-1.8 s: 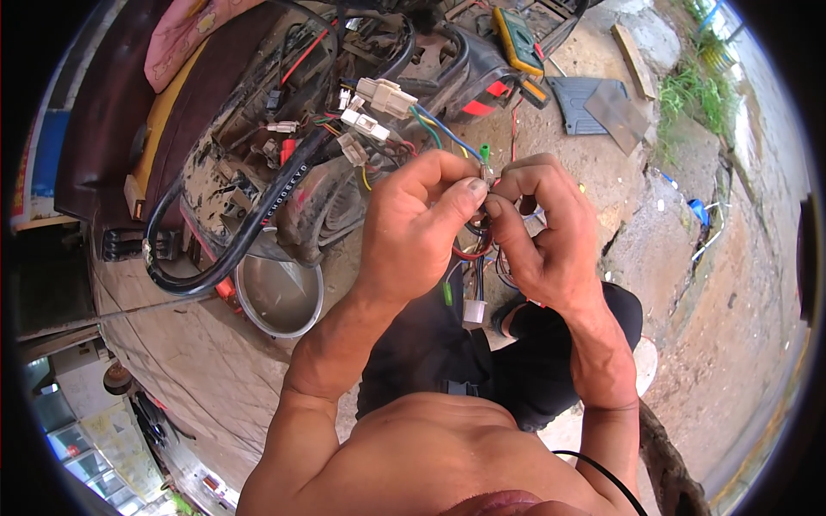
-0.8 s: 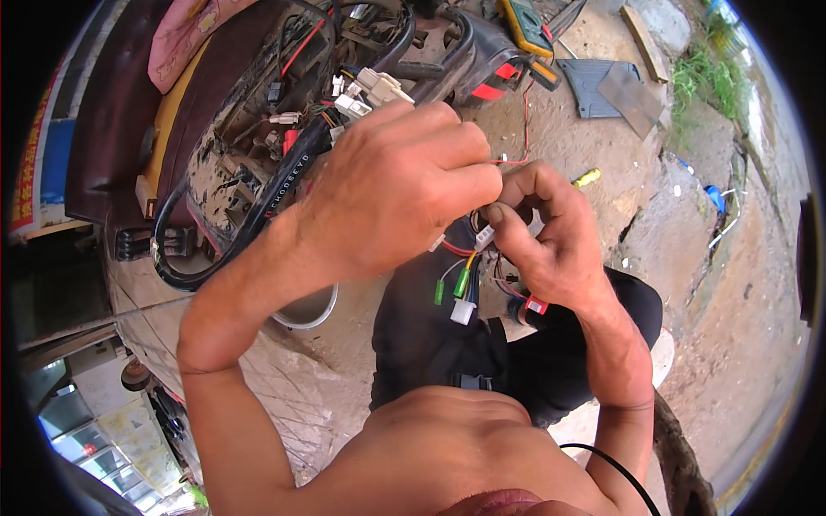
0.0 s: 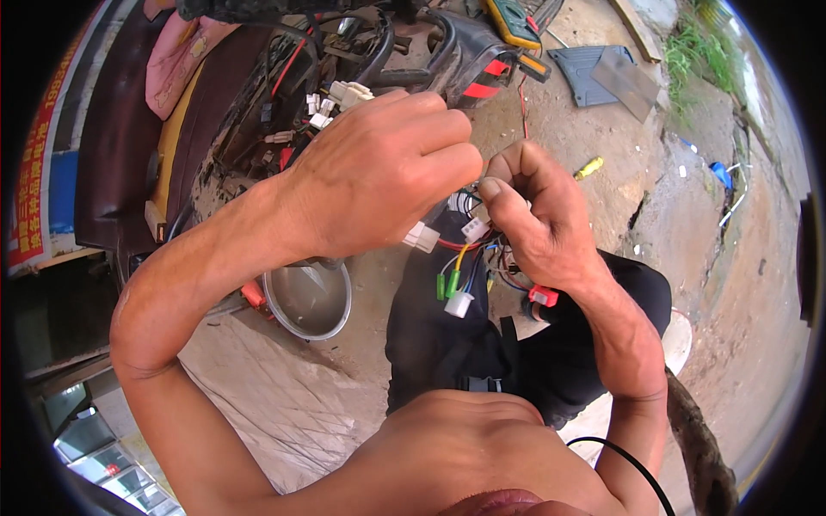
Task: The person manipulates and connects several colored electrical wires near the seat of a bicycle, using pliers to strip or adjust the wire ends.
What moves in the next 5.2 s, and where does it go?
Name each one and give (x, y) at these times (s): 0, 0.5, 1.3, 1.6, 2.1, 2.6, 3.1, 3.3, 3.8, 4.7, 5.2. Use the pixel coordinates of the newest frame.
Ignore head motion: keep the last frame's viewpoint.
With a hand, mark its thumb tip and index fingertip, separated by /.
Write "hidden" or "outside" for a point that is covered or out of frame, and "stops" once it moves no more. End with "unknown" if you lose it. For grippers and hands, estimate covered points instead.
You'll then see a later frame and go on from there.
left hand: (442, 178)/(453, 170) (446, 175)/(455, 165) (453, 177)/(452, 174) (455, 179)/(459, 172) (452, 178)/(459, 170) (457, 175)/(461, 166) (456, 170)/(460, 161) (458, 172)/(462, 164) stops
right hand: (488, 188)/(500, 192) (473, 198)/(490, 189) (486, 176)/(471, 188) (477, 179)/(466, 182) (481, 194)/(487, 186) (485, 200)/(479, 204) (484, 196)/(496, 175) (486, 194)/(493, 182) (500, 177)/(505, 176) (479, 209)/(476, 204) (487, 195)/(500, 182)

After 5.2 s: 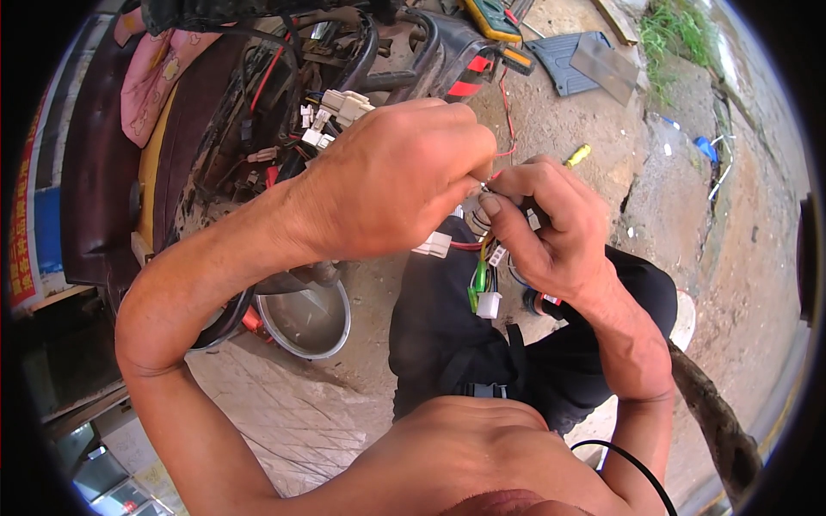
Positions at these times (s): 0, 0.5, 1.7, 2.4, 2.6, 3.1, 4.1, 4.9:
bundle of colored wires with plastic connectors: (488, 248) (495, 252) (492, 274) (492, 250) (469, 240) (485, 256) (478, 213) (489, 201)
left hand: (463, 181)/(464, 172) (453, 188)/(482, 159) (453, 187)/(469, 174) (450, 156)/(464, 151) (425, 169)/(450, 151) (416, 217)/(433, 187) (464, 274)/(457, 265) (481, 281)/(469, 268)
right hand: (491, 200)/(504, 186) (495, 188)/(493, 197) (496, 180)/(487, 195) (489, 156)/(464, 161) (466, 168)/(450, 192) (461, 192)/(468, 221) (474, 181)/(477, 186) (484, 171)/(481, 170)

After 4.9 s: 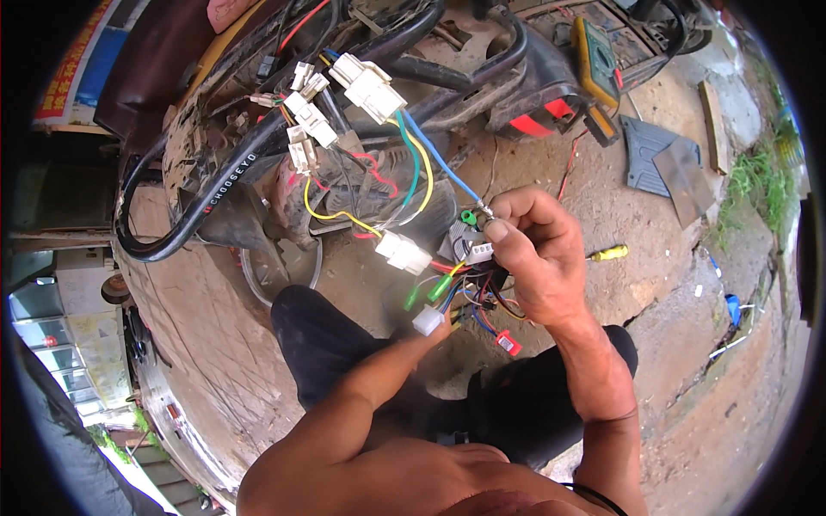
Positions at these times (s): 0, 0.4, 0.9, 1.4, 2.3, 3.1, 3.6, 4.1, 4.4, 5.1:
bundle of colored wires with plastic connectors: (475, 266) (501, 256) (475, 264) (475, 261) (479, 262) (473, 265) (477, 256) stops
yellow and green handled pliers: (458, 316) (474, 317) (440, 347) (427, 394) (450, 279) (433, 265) (435, 258) (434, 256) (428, 257) (419, 257)
left hand: (454, 318)/(450, 300) (455, 322)/(450, 308) (435, 353)/(431, 345) (381, 433)/(416, 396) (396, 314)/(399, 280) (405, 293)/(404, 256) (404, 288)/(411, 258) (402, 291)/(401, 252) (394, 290)/(399, 245) (402, 292)/(393, 252)
right hand: (487, 229)/(487, 225) (474, 227)/(471, 211) (490, 222)/(489, 217) (480, 221)/(493, 212) (487, 228)/(494, 223) (484, 237)/(492, 230) (489, 227)/(497, 224) (492, 226)/(498, 222) (490, 229)/(496, 224) (493, 230)/(506, 227)

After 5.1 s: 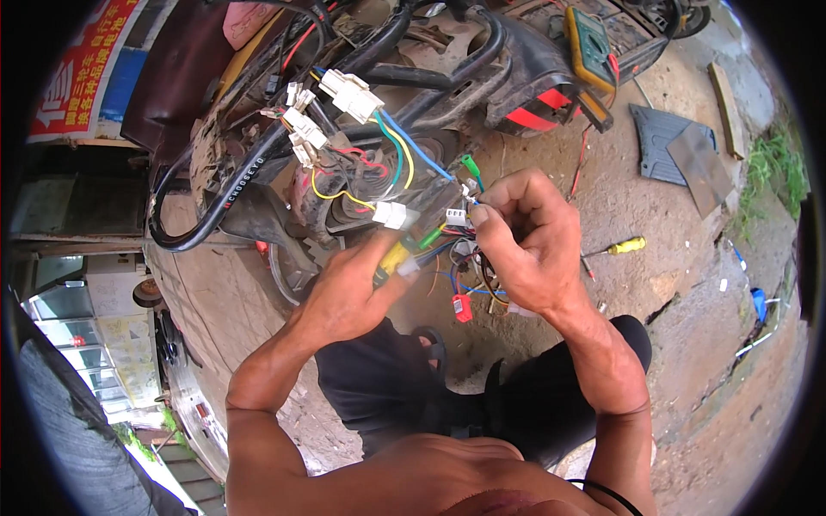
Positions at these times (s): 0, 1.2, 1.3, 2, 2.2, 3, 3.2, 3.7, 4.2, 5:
bundle of colored wires with plastic connectors: (462, 240) (459, 254) (460, 254) (464, 242) (465, 244) (462, 244) (460, 241) (455, 242) (467, 234) (472, 224)
yellow and green handled pliers: (410, 240) (410, 250) (411, 250) (391, 307) (453, 323) (474, 338) stops
left hand: (405, 278)/(398, 241) (400, 278)/(400, 236) (402, 279)/(403, 235) (395, 327)/(395, 308) (449, 343)/(445, 333) (407, 177)/(434, 156) (410, 177)/(432, 160) (407, 179)/(426, 164) (429, 245)/(430, 222) (443, 252)/(443, 236)
right hand: (479, 214)/(493, 211) (470, 225)/(488, 220) (469, 224)/(488, 222) (470, 208)/(480, 201) (474, 206)/(483, 202) (469, 211)/(479, 210) (468, 211)/(480, 212) (468, 214)/(479, 214) (486, 195)/(487, 191) (510, 198)/(495, 190)

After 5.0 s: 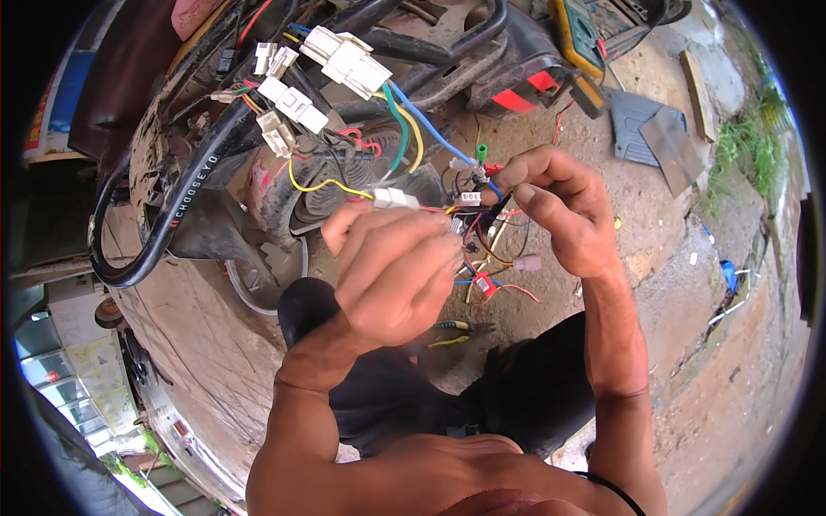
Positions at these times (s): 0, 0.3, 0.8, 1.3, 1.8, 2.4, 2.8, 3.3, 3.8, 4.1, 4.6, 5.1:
bundle of colored wires with plastic connectors: (480, 224) (471, 221) (454, 225) (448, 229) (464, 222) (469, 243) (485, 292) (502, 295) (516, 299) (531, 308) (499, 297) (477, 262)
left hand: (446, 258)/(450, 242) (416, 273)/(420, 260) (389, 209)/(386, 181) (385, 211)/(377, 189) (390, 210)/(381, 181) (385, 229)/(369, 192) (455, 247)/(474, 226) (465, 256)/(486, 232) (471, 268)/(501, 233) (488, 280)/(516, 231) (467, 284)/(479, 247) (365, 196)/(359, 163)
right hand: (520, 193)/(502, 184) (509, 196)/(494, 185) (495, 190)/(479, 182) (476, 184)/(460, 178) (474, 182)/(477, 178) (498, 209)/(513, 202) (486, 256)/(505, 242) (500, 271)/(512, 241) (507, 262)/(487, 219) (511, 278)/(503, 271) (510, 279)/(508, 255) (498, 186)/(492, 188)

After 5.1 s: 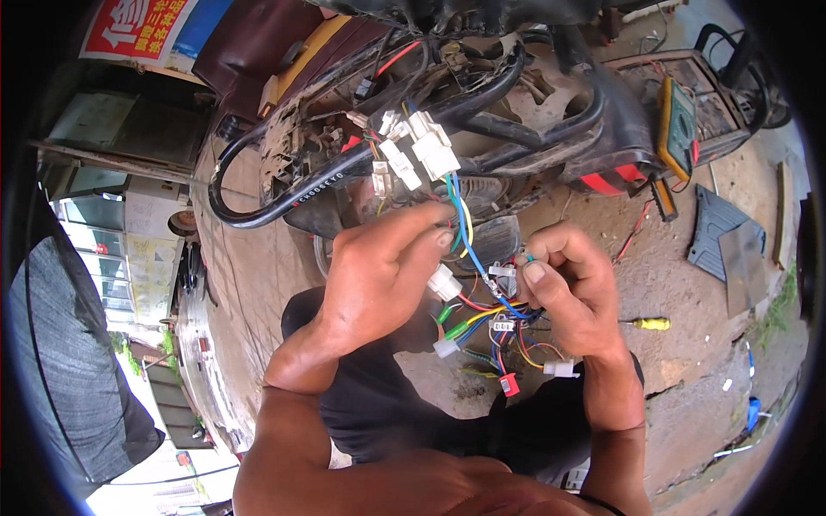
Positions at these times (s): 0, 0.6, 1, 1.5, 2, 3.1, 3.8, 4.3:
bundle of colored wires with plastic connectors: (498, 315) (489, 296) (511, 292) (532, 303) (526, 314) (545, 314) (551, 304) (556, 296)
left hand: (439, 239)/(443, 214) (367, 239)/(398, 232) (487, 260)/(499, 261) (524, 241)/(531, 241) (541, 231)/(551, 232) (538, 227)/(573, 211) (542, 221)/(556, 220) (537, 219)/(558, 219)
right hand: (533, 267)/(530, 265) (511, 266)/(514, 259) (519, 254)/(523, 249) (560, 255)/(557, 255) (558, 265)/(546, 243) (563, 249)/(563, 253) (553, 252)/(569, 229) (574, 236)/(571, 237)

